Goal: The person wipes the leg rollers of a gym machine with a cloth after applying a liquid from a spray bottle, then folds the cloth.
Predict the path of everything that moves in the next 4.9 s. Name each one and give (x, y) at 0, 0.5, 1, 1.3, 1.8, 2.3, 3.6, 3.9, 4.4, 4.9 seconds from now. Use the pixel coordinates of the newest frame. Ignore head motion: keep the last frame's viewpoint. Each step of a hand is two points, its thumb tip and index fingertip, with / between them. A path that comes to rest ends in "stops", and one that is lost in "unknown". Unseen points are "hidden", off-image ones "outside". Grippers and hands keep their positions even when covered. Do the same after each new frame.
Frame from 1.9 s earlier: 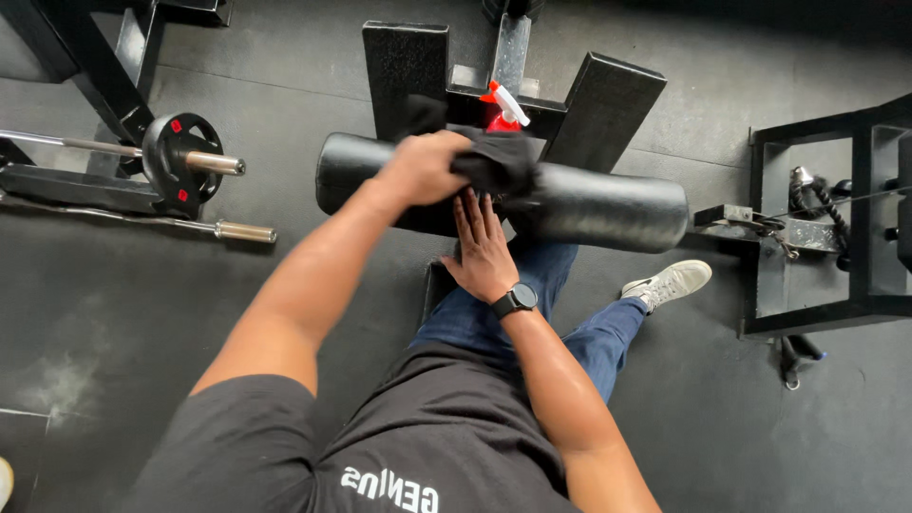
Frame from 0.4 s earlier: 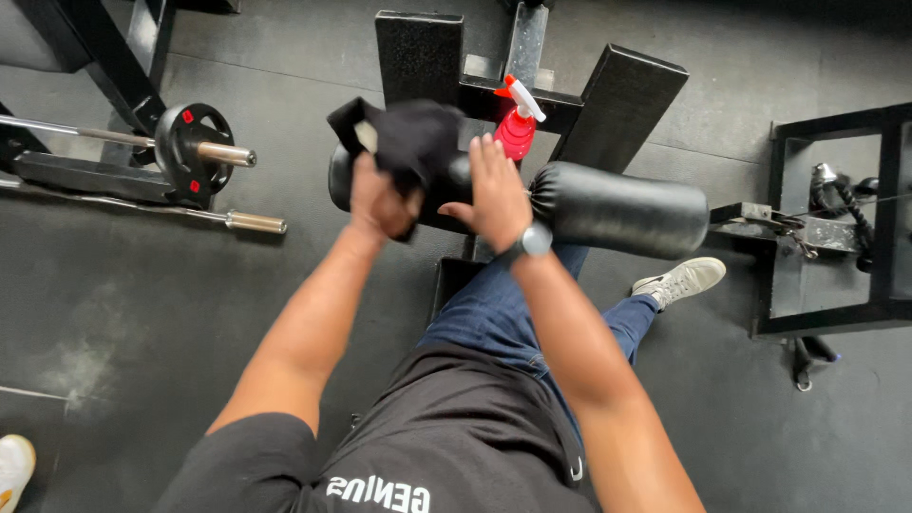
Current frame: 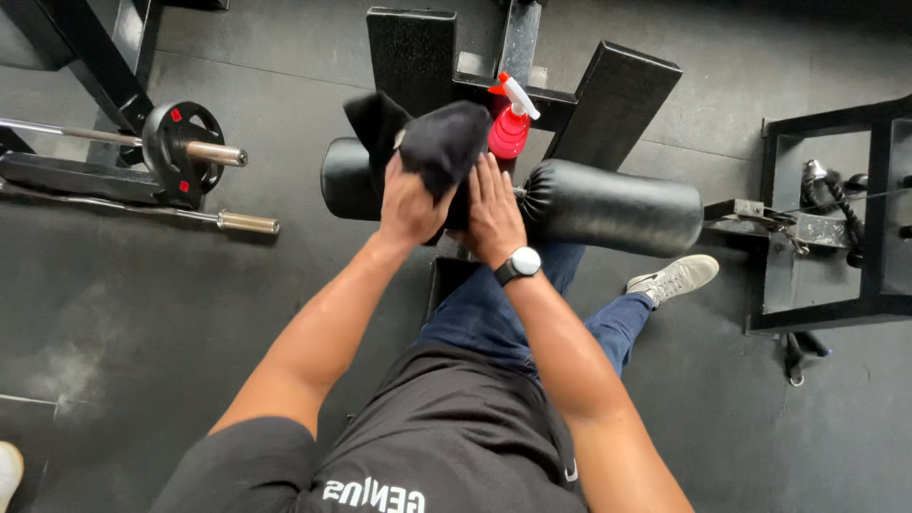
black cloth: (425, 143) (435, 163) (454, 171) (339, 142) (323, 175) (344, 119) (303, 192) (328, 101) (298, 112) (512, 165)
left hand: (466, 181)/(443, 173) (451, 202)/(435, 178) (481, 205)/(461, 181) (388, 163)/(380, 153) (379, 173)/(368, 158) (407, 140)/(392, 136) (309, 163)/(332, 179) (336, 99)/(309, 114) (342, 133)/(318, 123) (540, 214)/(505, 203)
right hand: (451, 248)/(468, 165) (439, 226)/(460, 143) (449, 231)/(464, 146) (466, 160)/(458, 143) (488, 128)/(479, 157) (486, 121)/(472, 151) (445, 170)/(476, 143) (424, 207)/(471, 140) (433, 257)/(458, 192) (476, 268)/(480, 251)

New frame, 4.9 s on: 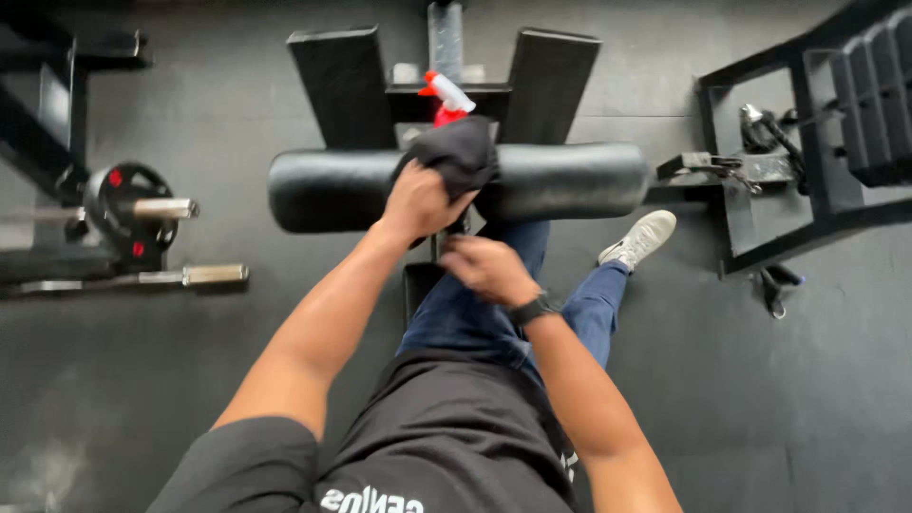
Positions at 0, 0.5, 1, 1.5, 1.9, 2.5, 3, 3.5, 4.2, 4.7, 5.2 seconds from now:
black cloth: (453, 157) (579, 150) (628, 129) (568, 180) (607, 144) (619, 164) (526, 137) (643, 143) (588, 170) (581, 152) (607, 175)
left hand: (490, 198)/(456, 196) (565, 211)/(565, 180) (648, 178)/(594, 165) (571, 235)/(576, 181) (625, 193)/(588, 175) (620, 213)/(618, 155) (551, 191)/(520, 176) (678, 185)/(618, 183) (582, 208)/(579, 172) (586, 213)/(563, 182) (605, 211)/(604, 170)
right hand: (443, 265)/(443, 248) (633, 149)/(650, 141) (644, 181)/(626, 177) (635, 188)/(617, 186) (630, 190)/(626, 185) (623, 187)/(632, 165) (636, 192)/(627, 187) (610, 202)/(636, 185) (639, 165)/(632, 148) (631, 193)/(617, 200) (618, 193)/(629, 184)

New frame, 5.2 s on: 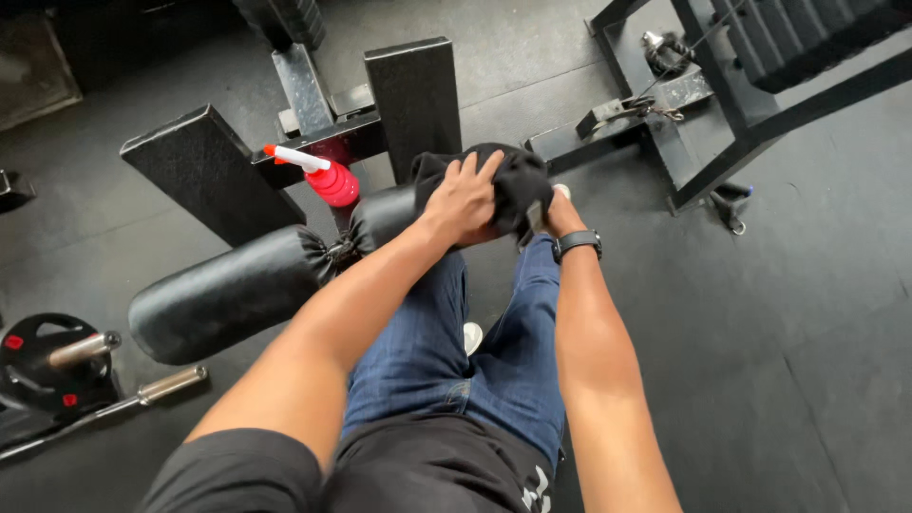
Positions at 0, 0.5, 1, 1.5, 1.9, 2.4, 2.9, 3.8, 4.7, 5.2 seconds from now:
black cloth: (496, 188) (454, 204) (508, 186) (436, 207) (499, 201) (440, 130) (443, 203) (416, 210) (393, 191) (514, 125)
left hand: (505, 225)/(492, 182) (468, 263)/(457, 211) (509, 221)/(526, 177) (452, 263)/(448, 215) (495, 250)/(531, 207) (477, 170)/(446, 175) (453, 260)/(454, 203) (437, 272)/(435, 212) (424, 234)/(414, 218) (554, 156)/(514, 167)
right hand: (516, 198)/(528, 183) (528, 206)/(525, 205) (530, 203)/(527, 196) (536, 200)/(524, 221) (551, 168)/(558, 192) (523, 184)/(533, 187) (510, 160)/(518, 156) (513, 153)/(512, 167) (521, 177)/(529, 165) (517, 181)/(516, 162)

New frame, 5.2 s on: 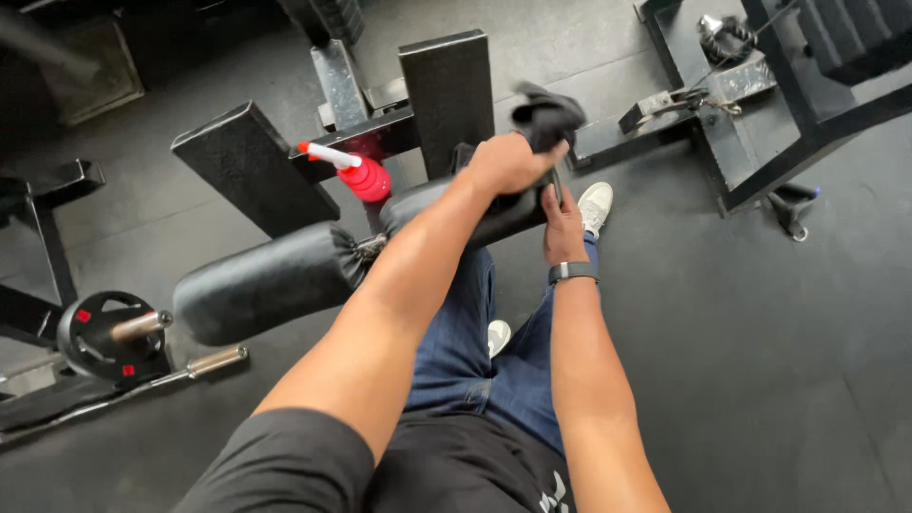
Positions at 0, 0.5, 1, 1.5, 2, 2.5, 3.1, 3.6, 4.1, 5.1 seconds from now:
black cloth: (539, 125) (399, 188) (548, 125) (324, 215) (339, 242) (314, 240) (374, 201) (307, 205) (377, 216) (359, 218)
left hand: (579, 158)/(539, 168) (439, 232)/(408, 239) (580, 168)/(537, 165) (340, 248)/(337, 244) (357, 289)/(347, 260) (364, 268)/(333, 234) (425, 224)/(403, 252) (367, 245)/(352, 263) (407, 271)/(376, 236) (410, 267)/(371, 234)
right hand: (540, 183)/(541, 163) (555, 188)/(555, 165) (550, 182)/(549, 165) (551, 171)/(556, 178) (427, 207)/(439, 175) (406, 198)/(426, 172) (410, 187)/(426, 171) (409, 189)/(430, 171) (407, 189)/(428, 172) (398, 194)/(422, 171)

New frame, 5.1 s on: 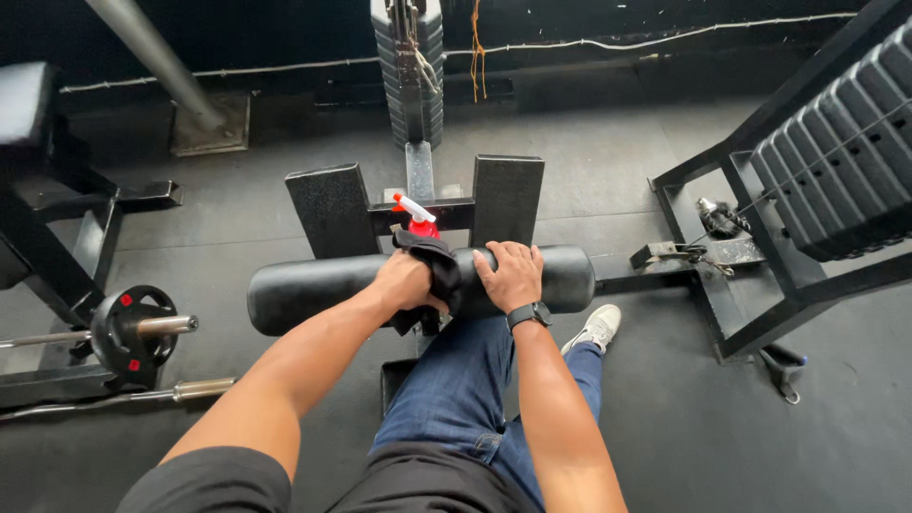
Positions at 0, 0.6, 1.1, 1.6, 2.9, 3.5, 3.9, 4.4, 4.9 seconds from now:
black cloth: (428, 268) (407, 281) (404, 274) (407, 275) (406, 279) (408, 278) (409, 235) (419, 275) (419, 246)
left hand: (460, 316)/(430, 284) (440, 343)/(414, 305) (442, 319)/(425, 290) (440, 316)/(414, 288) (436, 305)/(429, 293) (439, 324)/(428, 287) (441, 287)/(414, 262) (453, 322)/(435, 292) (448, 272)/(434, 260)
right hand: (468, 253)/(485, 244) (470, 254)/(486, 245) (469, 253)/(486, 245) (469, 257)/(486, 246) (470, 260)/(489, 247) (468, 258)/(488, 246) (499, 251)/(498, 248) (535, 255)/(557, 248) (545, 252)/(565, 239)

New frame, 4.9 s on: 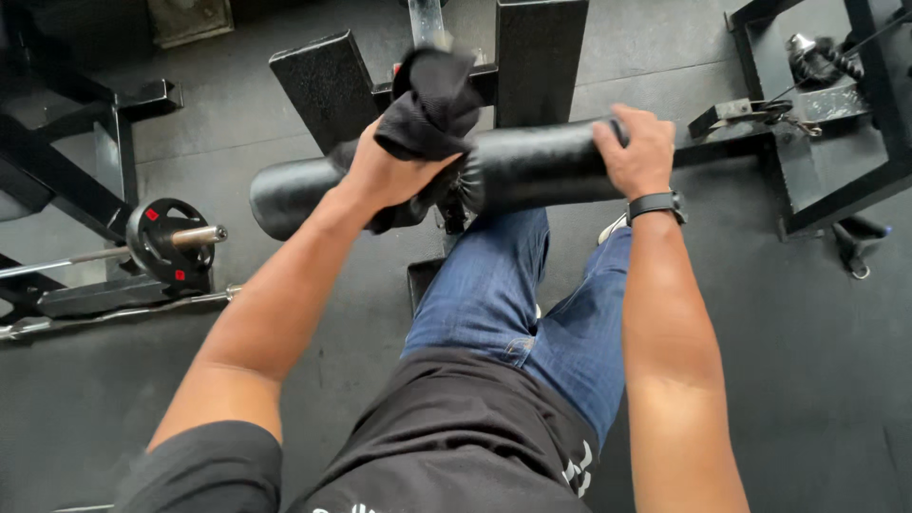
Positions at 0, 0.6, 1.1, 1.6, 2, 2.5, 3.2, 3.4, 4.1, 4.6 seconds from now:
black cloth: (422, 125) (599, 140) (526, 127) (241, 155) (324, 168) (333, 162) (300, 154) (345, 156) (368, 161) (317, 160)
left hand: (460, 156)/(442, 142) (611, 174)/(633, 122) (537, 156)/(531, 129) (266, 168)/(188, 214) (347, 183)/(340, 155) (374, 200)/(363, 136) (341, 175)/(299, 144) (420, 183)/(378, 175) (427, 210)/(402, 170) (365, 182)/(318, 148)
right hand: (581, 121)/(608, 102) (646, 103)/(626, 134) (656, 115)/(635, 155) (543, 138)/(563, 114) (426, 230)/(429, 160) (404, 217)/(430, 169) (443, 212)/(448, 178) (492, 156)/(503, 127) (490, 121)/(509, 108) (502, 115)/(513, 115)

